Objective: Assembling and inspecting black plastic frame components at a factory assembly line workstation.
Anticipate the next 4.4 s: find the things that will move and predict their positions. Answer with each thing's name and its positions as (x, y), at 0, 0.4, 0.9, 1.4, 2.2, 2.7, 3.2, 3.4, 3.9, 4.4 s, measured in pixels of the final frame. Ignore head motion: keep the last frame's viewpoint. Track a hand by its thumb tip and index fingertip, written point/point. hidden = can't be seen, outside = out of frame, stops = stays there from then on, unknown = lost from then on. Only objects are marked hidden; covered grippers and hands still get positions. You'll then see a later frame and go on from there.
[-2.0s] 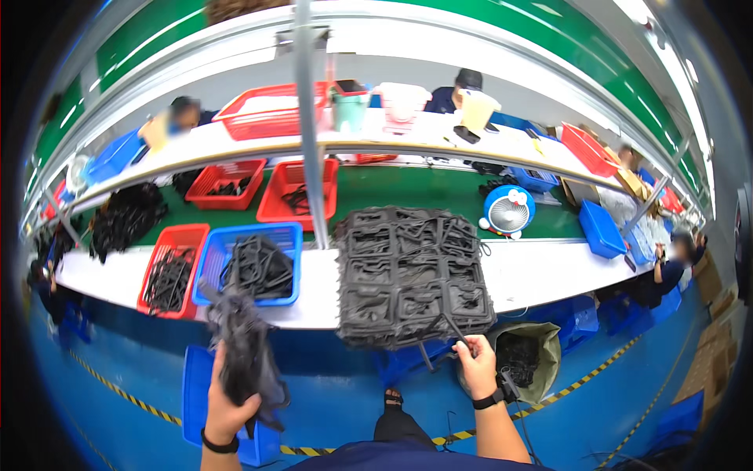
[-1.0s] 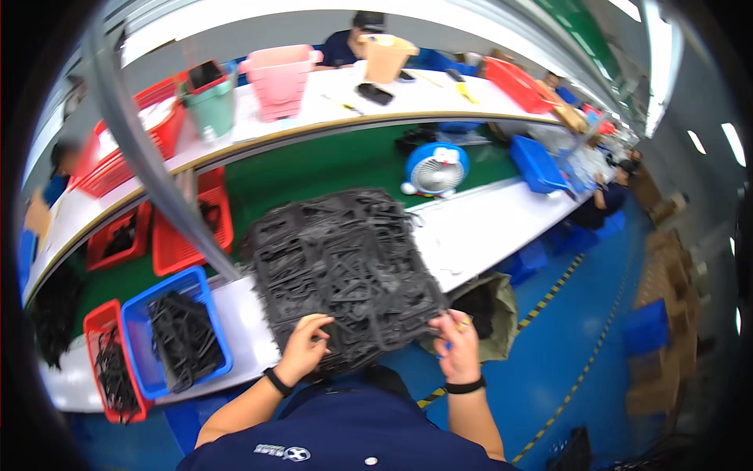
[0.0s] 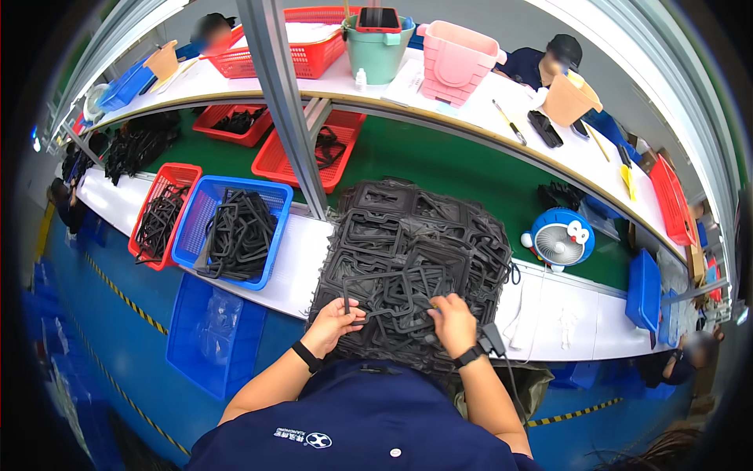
bundle of linked black frames: (402, 297) (414, 295) (421, 299) (408, 297) (420, 302) stops
stack of black plastic frames: hidden hidden hidden (344, 299) (376, 260) (399, 276) (348, 290) (369, 295) (368, 306) (347, 300)
left hand: (354, 314)/(356, 304) (365, 339)/(367, 344) (380, 280)/(389, 267) (350, 288)/(356, 302) (357, 268)/(369, 250) (362, 263)/(375, 279) (315, 273)/(335, 276) (332, 278)/(360, 282) (326, 271)/(357, 289) (324, 285)/(331, 292)
right hand: (434, 312)/(436, 304) (504, 284)/(496, 284) (489, 317)/(481, 317) (421, 292)/(424, 279) (460, 278)/(457, 273) (454, 276)/(451, 270) (417, 314)/(417, 312) (399, 307)/(401, 295) (401, 310)/(401, 301) (385, 324)/(398, 318)

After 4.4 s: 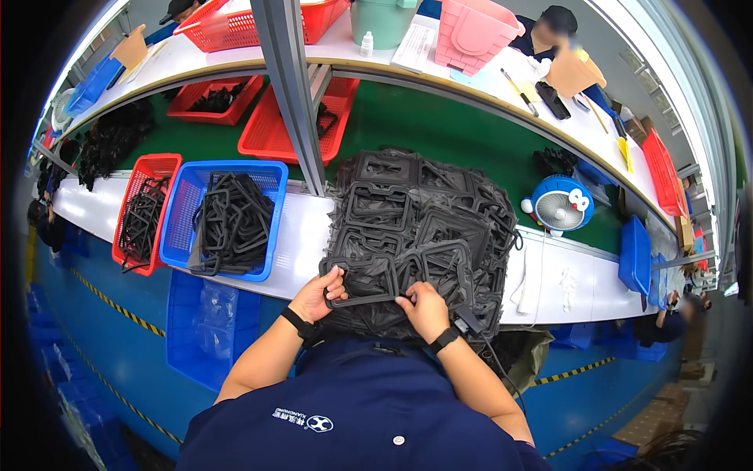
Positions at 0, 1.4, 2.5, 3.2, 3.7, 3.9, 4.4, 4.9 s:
stack of black plastic frames: (360, 280) (342, 277) (421, 286) (427, 206) (402, 122) (402, 131) stops
left hand: (334, 267)/(342, 273) (326, 270)/(340, 269) (406, 280)/(411, 273) (410, 181)/(421, 167) (383, 106)/(378, 101) (372, 127)/(365, 128) (370, 251)/(381, 245) (408, 316)/(410, 307)
right hand: (400, 301)/(413, 293) (441, 298)/(448, 287) (456, 287)/(452, 292) (467, 266)/(465, 248) (471, 322)/(462, 314) (466, 325)/(458, 318) (483, 313)/(475, 313) (459, 302)/(470, 293)

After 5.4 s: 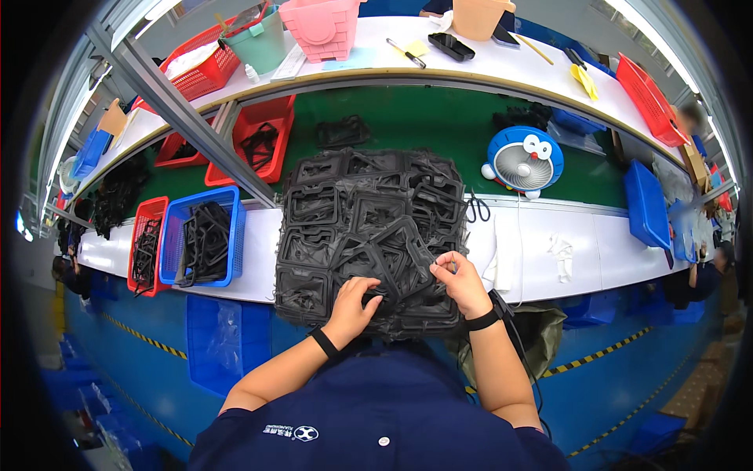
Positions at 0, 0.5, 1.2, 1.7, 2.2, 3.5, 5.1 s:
bundle of linked black frames: (388, 259) (384, 236) (287, 248) (301, 190) (358, 252) (351, 258) (346, 228)
left hand: (380, 302)/(378, 282) (353, 272)/(368, 255) (233, 294)/(232, 284) (155, 187)/(158, 170) (274, 243)/(264, 228) (403, 305)/(406, 310) (327, 275)/(316, 255)
right hand: (432, 266)/(436, 265) (437, 254)/(434, 240) (387, 210)/(404, 162) (478, 230)/(550, 199) (450, 306)/(452, 298) (407, 300)/(411, 297) (380, 257)/(386, 245)

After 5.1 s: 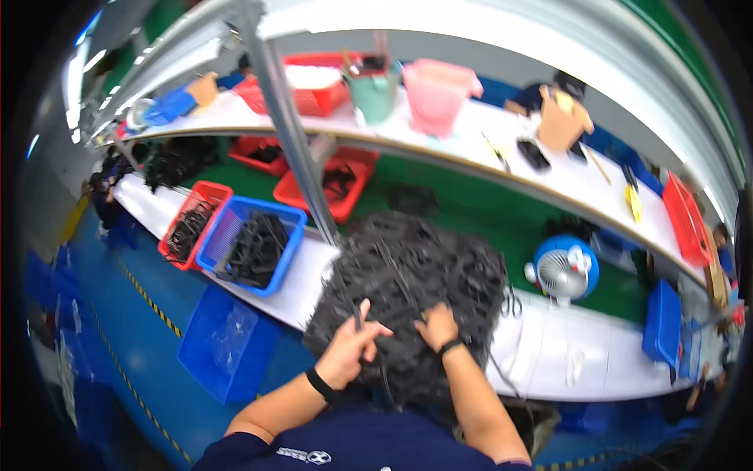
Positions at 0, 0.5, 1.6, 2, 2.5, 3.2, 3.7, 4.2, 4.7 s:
bundle of linked black frames: (394, 288) (393, 279) (409, 295) (421, 281) (426, 288) (411, 328) (402, 326) (415, 333) (424, 328)
bunch of black plastic frames: (359, 320) hidden (223, 286) (387, 307) (395, 314) (267, 277) (389, 300) (375, 303) (249, 284)
left hand: (376, 326)/(367, 304) (415, 319)/(419, 327) (187, 301)/(202, 266) (387, 304)/(395, 305) (404, 314)/(405, 318) (226, 268)/(249, 244) (403, 304)/(407, 303) (386, 313)/(385, 319) (259, 278)/(275, 272)
right hand: (416, 324)/(425, 315) (420, 322)/(422, 321) (448, 333)/(453, 333) (414, 310)/(423, 303) (406, 320)/(413, 317) (444, 338)/(448, 335) (412, 312)/(419, 307) (455, 317)/(454, 318) (482, 336)/(492, 332)

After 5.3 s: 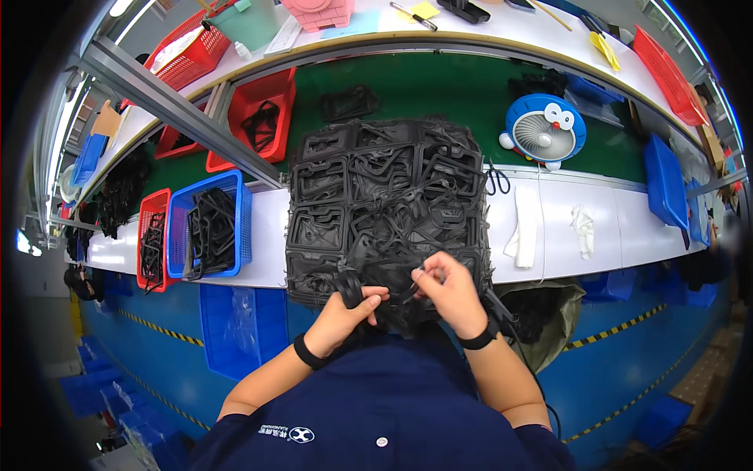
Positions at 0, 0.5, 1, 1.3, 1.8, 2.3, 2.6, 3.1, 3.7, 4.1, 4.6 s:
bundle of linked black frames: (400, 265) (398, 265) (398, 263) (425, 255) (403, 249) (399, 240) (391, 233) (390, 240) (390, 249) (393, 235) hidden
bunch of black plastic frames: (351, 288) (297, 282) (326, 291) (321, 294) (308, 295) (328, 281) (350, 259) (367, 256) (294, 305) (235, 313) (194, 330)
left hand: (378, 296)/(385, 290) (310, 269)/(319, 264) (346, 288)/(353, 281) (345, 289)/(350, 281) (327, 285)/(332, 276) (356, 282)/(362, 273) (384, 268)/(389, 264) (403, 268)/(397, 270) (273, 281)/(288, 277) (188, 313)/(192, 293) (160, 337)/(152, 308)
right hand: (418, 272)/(425, 274) (381, 213)/(388, 204) (440, 287)/(448, 285) (485, 239)/(497, 242) (445, 262)/(446, 260) (427, 218)/(435, 209) (412, 243)/(420, 235) (411, 270)/(415, 265) (482, 209)/(484, 209) (491, 186)/(492, 185) (487, 181)/(491, 171)

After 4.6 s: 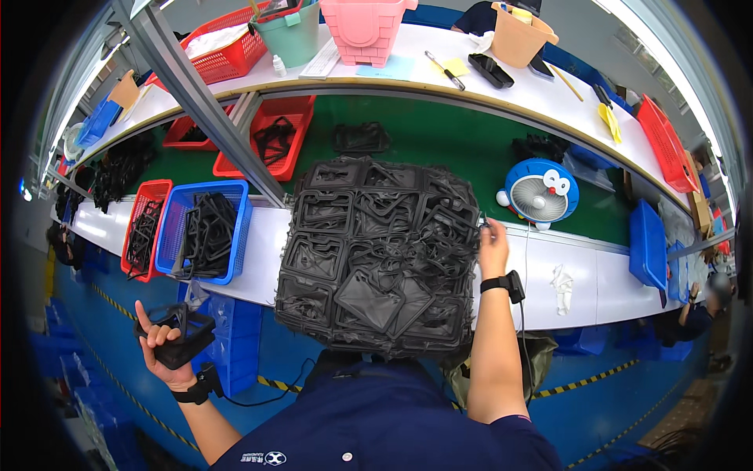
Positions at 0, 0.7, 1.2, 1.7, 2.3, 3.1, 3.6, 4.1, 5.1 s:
bunch of black plastic frames: (179, 336) (256, 301) (331, 289) (348, 300) (338, 306) (360, 312) (356, 314) (328, 329) (314, 307)
tangle of black scrap trimmings: (424, 251) (509, 278) (561, 372) hidden hidden hidden hidden hidden hidden
left hand: (144, 337)/(139, 305) (233, 303)/(255, 318) (351, 280)/(357, 265) (375, 312)/(358, 277) (369, 319)/(358, 287) (393, 334)/(388, 312) (377, 320)/(376, 318) (332, 317)/(336, 312) (336, 315)/(337, 309)
right hand: (476, 234)/(481, 225) (528, 286)/(534, 282) (564, 376)/(571, 376) (484, 342)/(484, 340) (392, 310)/(402, 309) (414, 326)/(424, 320) (426, 291)/(428, 284) (349, 344)/(348, 332) (396, 287)/(406, 277)

